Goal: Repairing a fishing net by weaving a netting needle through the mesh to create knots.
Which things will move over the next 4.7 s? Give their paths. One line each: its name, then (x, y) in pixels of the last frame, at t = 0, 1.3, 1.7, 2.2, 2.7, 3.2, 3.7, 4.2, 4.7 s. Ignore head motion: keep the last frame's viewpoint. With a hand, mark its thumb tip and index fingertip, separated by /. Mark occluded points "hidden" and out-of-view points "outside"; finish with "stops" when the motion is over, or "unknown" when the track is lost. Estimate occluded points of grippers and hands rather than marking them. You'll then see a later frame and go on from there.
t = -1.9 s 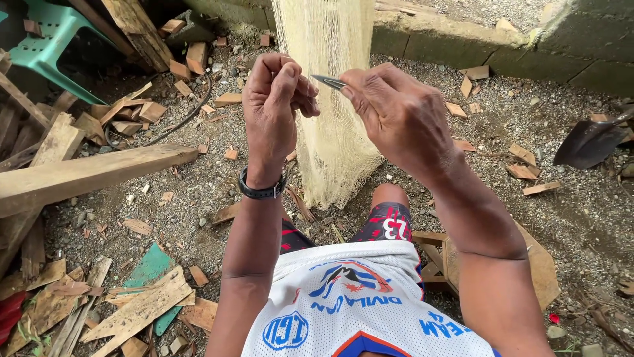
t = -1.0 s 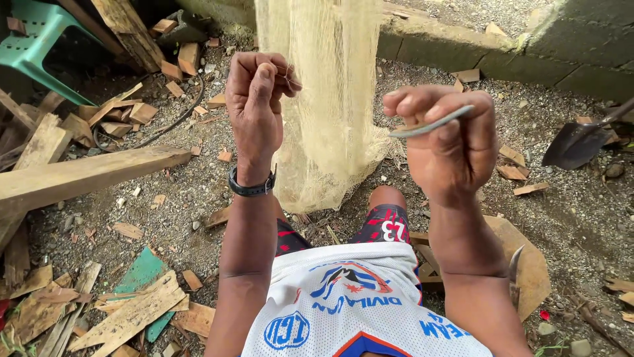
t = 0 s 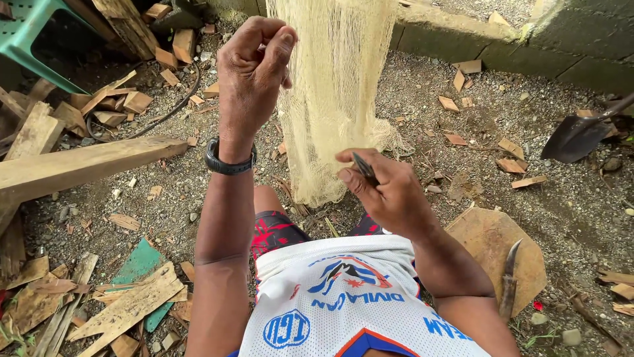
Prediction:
gray netting needle: (365, 169) (380, 192) (371, 186) (343, 204) (340, 170) (228, 306) (254, 320) (308, 112) (290, 106)
cream fishing net: (330, 101) (336, 97) (309, 96) (293, 99) (291, 95) (298, 100) (302, 98) (298, 97) (293, 92)
left hand: (288, 34)/(294, 43) (262, 57)/(265, 59) (237, 73)/(229, 73) (271, 109)/(259, 99) (274, 116)/(265, 115) (290, 129)/(271, 117) (272, 119)/(273, 117) (261, 121)/(277, 116) (267, 121)/(280, 116)
right hand: (343, 175)/(342, 158) (353, 192)/(351, 192) (348, 189)/(344, 187) (317, 204)/(309, 207) (344, 177)/(317, 148) (262, 306)/(212, 289) (292, 317)/(242, 289) (326, 116)/(319, 104) (316, 111)/(301, 97)

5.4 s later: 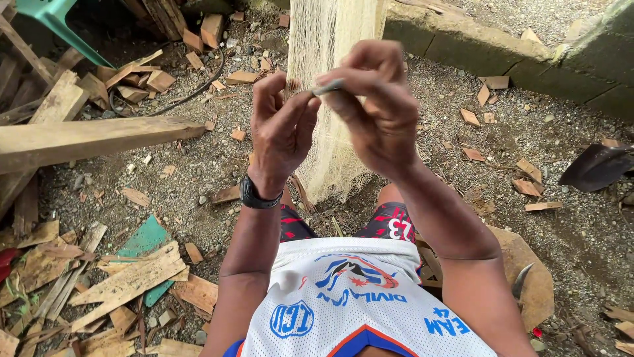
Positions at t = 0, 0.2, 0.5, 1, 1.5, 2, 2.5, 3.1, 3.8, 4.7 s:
gray netting needle: (329, 87) (392, 102) (324, 95) (322, 139) (418, 48) (363, 108) (337, 99) (330, 98) (320, 101) (303, 250)
cream fishing net: (329, 104) (331, 103) (327, 109) (331, 91) (339, 103) (335, 96) (331, 84) (329, 75) (327, 72) (337, 89)
left hand: (314, 103)/(313, 94) (311, 98)/(309, 98) (308, 99)/(305, 92) (311, 99)/(312, 100) (307, 106)/(319, 112) (300, 105)/(315, 107) (286, 102)/(305, 110) (281, 101)/(303, 110) (279, 102)/(296, 112) (284, 82)/(298, 94)
right hand: (326, 93)/(320, 83) (385, 102)/(376, 89) (347, 94)/(334, 83) (333, 154)/(321, 126) (435, 49)/(428, 36) (371, 109)/(360, 97) (351, 101)/(341, 84) (348, 99)/(336, 84) (337, 106)/(324, 88) (305, 234)/(297, 234)

